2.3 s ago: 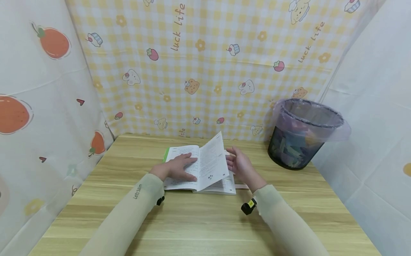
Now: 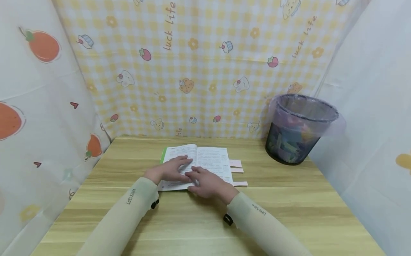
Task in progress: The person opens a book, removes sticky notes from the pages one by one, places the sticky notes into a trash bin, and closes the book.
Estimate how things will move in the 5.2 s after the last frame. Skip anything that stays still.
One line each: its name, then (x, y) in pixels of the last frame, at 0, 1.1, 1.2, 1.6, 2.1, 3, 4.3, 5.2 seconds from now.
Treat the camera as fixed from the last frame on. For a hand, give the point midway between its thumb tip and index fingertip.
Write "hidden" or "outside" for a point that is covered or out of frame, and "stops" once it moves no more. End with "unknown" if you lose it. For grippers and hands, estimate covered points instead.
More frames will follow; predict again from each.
right hand: (184, 182) (223, 171) (223, 172) (224, 166) (223, 172) (208, 162) (185, 180) (186, 180)

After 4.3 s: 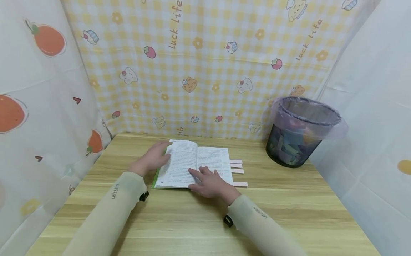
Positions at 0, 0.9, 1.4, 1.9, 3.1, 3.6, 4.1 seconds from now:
left hand: (169, 150) (190, 169) (190, 170) unknown
right hand: (186, 178) (187, 179) (215, 174) (221, 171) (216, 152) (199, 166) (189, 175)

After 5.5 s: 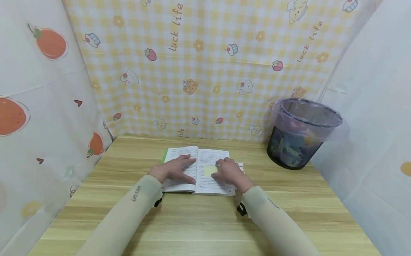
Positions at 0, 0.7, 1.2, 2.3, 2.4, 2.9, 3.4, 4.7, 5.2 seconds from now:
yellow square sticky note: (210, 171) (211, 170) (236, 136) hidden hidden hidden hidden hidden hidden
pink sticky tab: (238, 164) (238, 164) (238, 164) (238, 164) (238, 164) (238, 164) (236, 164) (244, 146) (274, 110)
right hand: (212, 170) (217, 168) (244, 135) (309, 109) (301, 110) (252, 140) (237, 164) (250, 149) (281, 113)

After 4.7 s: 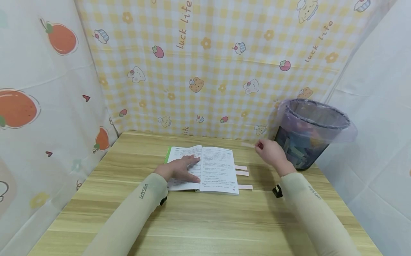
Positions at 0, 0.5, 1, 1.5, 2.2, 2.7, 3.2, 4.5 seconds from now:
pink sticky tab: (249, 145) (281, 110) (316, 107) hidden hidden hidden hidden hidden
right hand: (255, 148) (288, 113) (323, 111) (297, 108) (240, 157) (231, 176) (228, 160) (194, 177)

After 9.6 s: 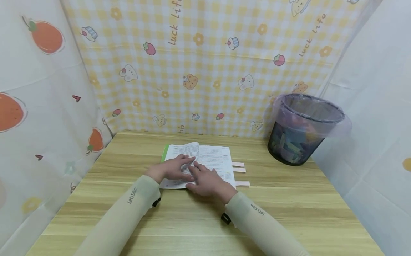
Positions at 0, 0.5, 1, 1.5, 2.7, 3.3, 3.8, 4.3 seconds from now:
left hand: (192, 169) (192, 169) (192, 169) (191, 169) (191, 169) (180, 166) (159, 152) (193, 165)
right hand: (185, 176) (203, 173) (223, 173) (224, 170) (205, 159) (190, 169) (186, 173) (185, 173)

